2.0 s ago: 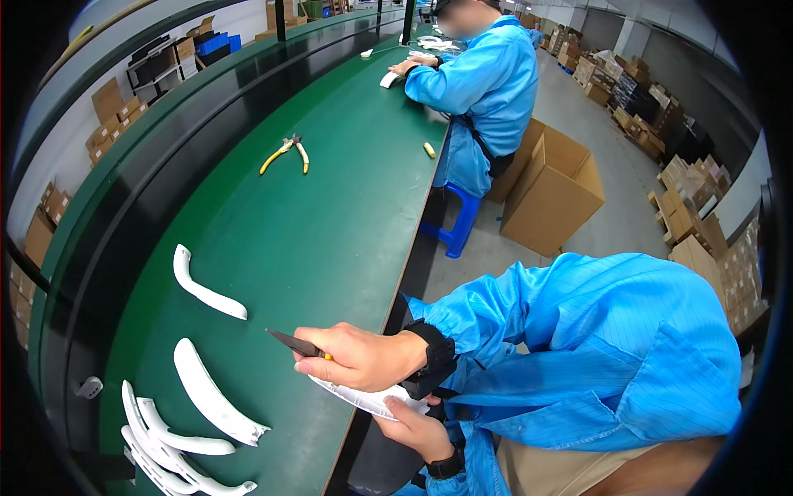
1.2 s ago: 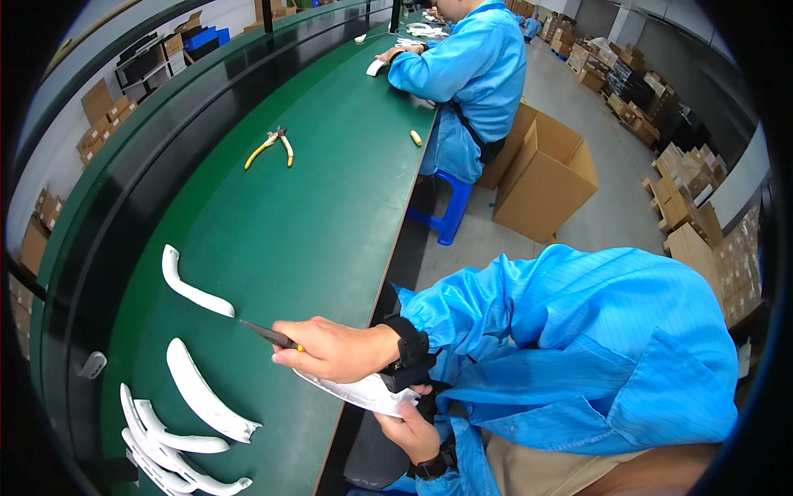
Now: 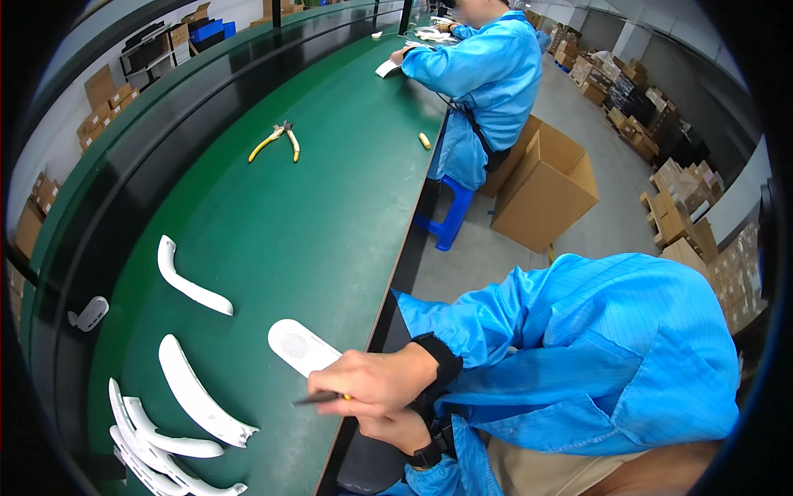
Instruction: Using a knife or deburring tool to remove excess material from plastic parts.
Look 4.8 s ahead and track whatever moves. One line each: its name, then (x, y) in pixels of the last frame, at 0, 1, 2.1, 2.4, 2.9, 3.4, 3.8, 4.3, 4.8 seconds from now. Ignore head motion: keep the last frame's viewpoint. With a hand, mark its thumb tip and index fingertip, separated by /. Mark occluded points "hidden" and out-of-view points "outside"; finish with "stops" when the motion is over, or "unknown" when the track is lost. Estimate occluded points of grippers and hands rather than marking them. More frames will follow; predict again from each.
yellow-handled deburring tool: (326, 397) (315, 399) (380, 341) (342, 317) (249, 154) (177, 286) (215, 263) (270, 304) (270, 247)
curved white plastic shell: (315, 355) (311, 359) (349, 313) (355, 300) (260, 168) (236, 116) stops
curved white plastic shell: (187, 286) (187, 286) (187, 286) (187, 286) (187, 286) (179, 289) (223, 284) (296, 324) (339, 397)
left hand: (365, 393)/(360, 385) (374, 395)/(368, 387) (377, 382)/(347, 353) (409, 369)/(331, 325) (330, 390)/(284, 369) (311, 399)/(297, 389) (309, 396)/(299, 386) (300, 396)/(232, 394) (353, 411)/(351, 394)
right hand: (320, 404)/(321, 393) (307, 414)/(310, 404) (342, 340)/(315, 351) (340, 328)/(319, 349) (228, 183)/(250, 192) (188, 311)/(200, 289) (238, 281)/(230, 273) (297, 305)/(284, 302) (268, 272)/(273, 282)

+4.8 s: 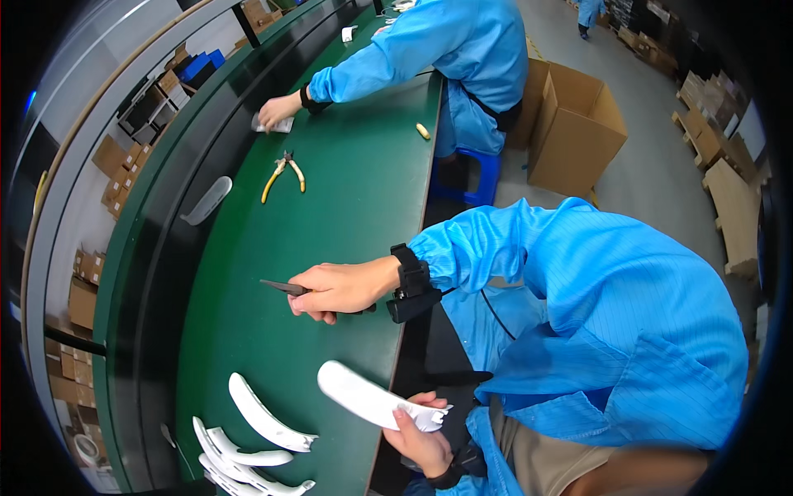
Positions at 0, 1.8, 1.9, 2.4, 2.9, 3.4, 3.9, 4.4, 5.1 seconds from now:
yellow-handled deburring tool: (295, 289) (330, 367) (335, 374) (310, 356) (336, 369) (351, 395) (340, 374) (349, 401) (307, 324)
curved white plastic shell: (375, 402) (394, 402) (399, 403) (389, 396) (371, 402) (344, 369) (331, 366) (341, 378) (295, 383)
left hand: (391, 410)/(393, 393) (417, 390)/(408, 377) (419, 390)/(411, 376) (415, 395)/(402, 382) (402, 392)/(395, 380) (402, 393)/(399, 381) (402, 395)/(394, 378) (428, 384)/(419, 376) (356, 398)/(327, 386)
right hand: (297, 313)/(306, 315) (327, 386)/(337, 379) (331, 392)/(340, 384) (306, 376)/(323, 375) (332, 390)/(342, 380) (349, 409)/(353, 399) (335, 392)/(339, 387) (348, 416)/(352, 407) (316, 354)/(321, 350)

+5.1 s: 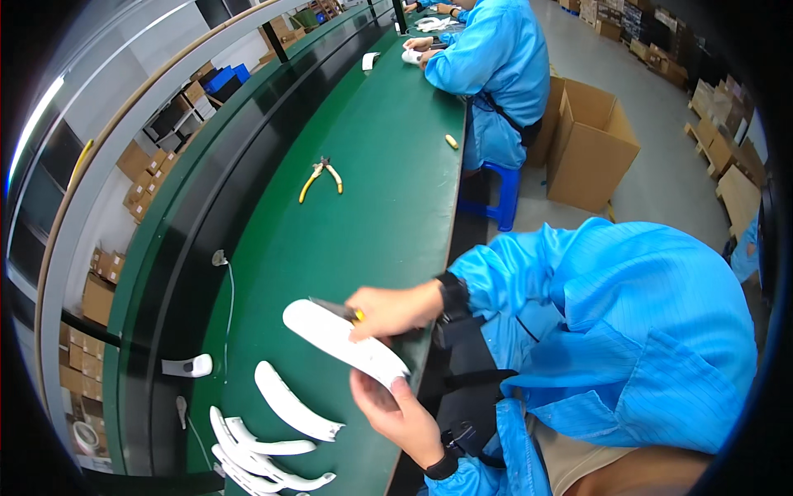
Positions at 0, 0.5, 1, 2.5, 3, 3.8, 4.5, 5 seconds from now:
yellow-handled deburring tool: (344, 311) (199, 303) (196, 278) (362, 372) (359, 393) (367, 367) (350, 369) (371, 383)
curved white plastic shell: (347, 343) (272, 198) (272, 198) (272, 198) (272, 198) (272, 198) hidden hidden
curved white plastic shell: (188, 366) (188, 366) (194, 302) (445, 393) (450, 401) (430, 400) (422, 403) (366, 365)
left hand: (391, 383)/(361, 372) (389, 395)/(376, 389) (382, 400)/(374, 391) (418, 410)/(426, 375) (421, 411)/(426, 379) (422, 412)/(427, 381) (437, 390)/(431, 380) (435, 391)/(433, 379)
right hand: (353, 340)/(356, 338) (218, 324)/(218, 301) (203, 291)/(219, 296) (363, 388)/(375, 383) (359, 406)/(368, 397) (361, 384)/(373, 377) (347, 388)/(359, 381) (370, 397)/(374, 389)

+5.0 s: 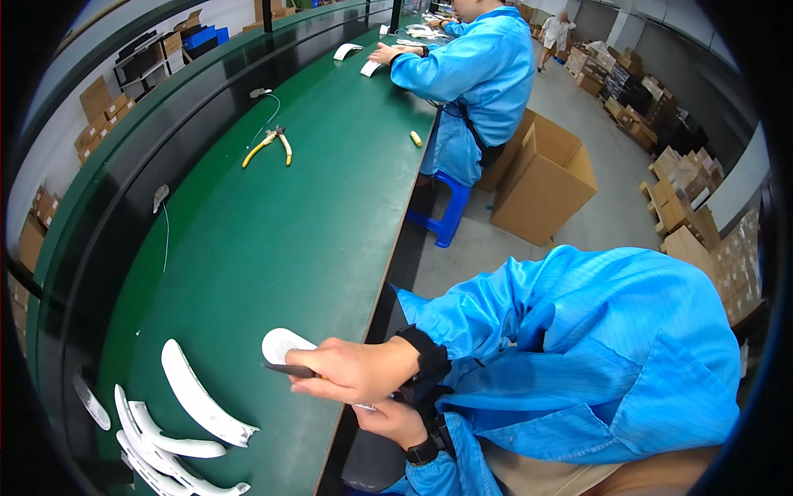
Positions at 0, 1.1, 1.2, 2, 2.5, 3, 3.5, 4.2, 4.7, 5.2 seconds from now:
yellow-handled deburring tool: (299, 371) (306, 406) (299, 398) (250, 248) (126, 269) (157, 347) (220, 334) (264, 290) (274, 348) (274, 373)
curved white plastic shell: (295, 348) (301, 367) (299, 365) (284, 278) (142, 185) (142, 185) (142, 185) (142, 185) (142, 185) hidden
curved white plastic shell: (198, 401) (198, 401) (198, 401) (198, 401) (198, 401) (205, 399) (229, 358) (350, 385) (360, 394) (370, 404)
left hand: (366, 390)/(362, 378) (361, 392)/(356, 378) (365, 389)/(362, 377) (322, 396)/(286, 375) (317, 400)/(300, 386) (318, 403)/(302, 388) (262, 385)/(237, 386) (378, 411)/(379, 392) (371, 403)/(397, 391) (369, 403)/(392, 389)
right hand: (297, 387)/(301, 379) (301, 421)/(306, 408) (300, 419)/(305, 408) (260, 275)/(255, 270) (140, 289)/(147, 277) (184, 368)/(179, 342) (231, 362)/(225, 341) (274, 302)/(272, 294) (284, 368)/(292, 369) (283, 391)/(284, 384)

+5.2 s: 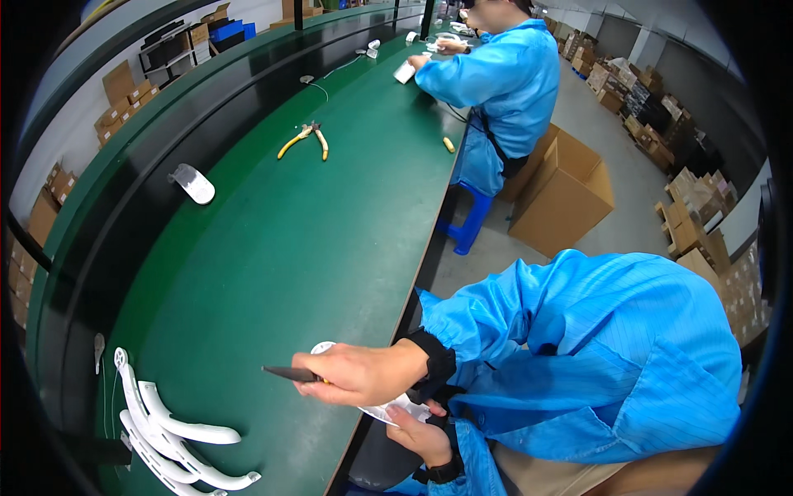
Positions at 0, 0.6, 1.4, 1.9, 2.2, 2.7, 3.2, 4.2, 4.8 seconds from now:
yellow-handled deburring tool: (300, 374) (302, 347) (300, 336) (317, 373) (319, 391) (308, 386) (309, 404) (355, 373) (356, 395)
curved white plastic shell: (387, 409) (368, 396) (361, 394) (349, 403) (311, 360) (348, 411) (311, 353) (332, 402) (318, 394)
left hand: (386, 408)/(408, 396) (383, 406)/(410, 396) (391, 416)/(391, 394) (379, 405)/(380, 391) (375, 411)/(377, 397) (374, 417)/(380, 399) (375, 421)/(370, 395) (377, 436)/(362, 420) (414, 449)/(322, 430)
right hand: (308, 393)/(309, 386) (304, 369)/(311, 363) (297, 361)/(302, 353) (316, 400)/(318, 389) (321, 415)/(321, 402) (306, 409)/(309, 402) (309, 427)/(310, 415) (361, 419)/(352, 387) (356, 442)/(333, 411)

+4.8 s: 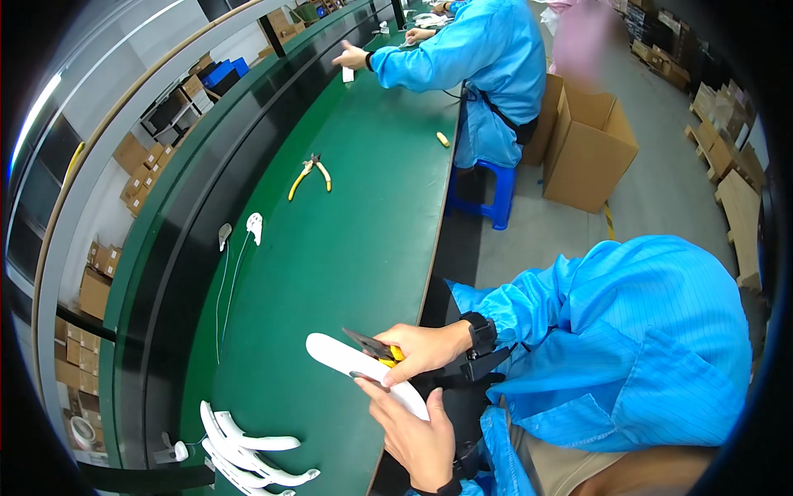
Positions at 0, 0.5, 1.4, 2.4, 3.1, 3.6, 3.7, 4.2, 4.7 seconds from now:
yellow-handled deburring tool: (380, 350) (355, 358) (191, 384) (200, 276) (329, 313) (346, 357) (351, 373) (351, 382) (340, 368)
curved white plastic shell: (367, 368) (334, 372) (227, 269) stops
curved white plastic shell: (177, 450) (177, 450) (177, 450) (194, 357) (427, 381) (426, 387) (433, 393) (426, 396) (419, 399)
left hand: (434, 391)/(355, 379) (392, 386)/(338, 379) (373, 419)/(356, 412) (356, 434)/(345, 426) (399, 409)/(418, 371) (402, 411)/(427, 375) (401, 412)/(420, 378) unknown
right hand: (382, 387)/(368, 368) (355, 387)/(337, 369) (209, 370)/(205, 366) (206, 296)/(217, 298) (334, 323)/(337, 334) (353, 370)/(367, 378) (355, 386)/(368, 386) (354, 395)/(364, 390) (338, 385)/(351, 380)

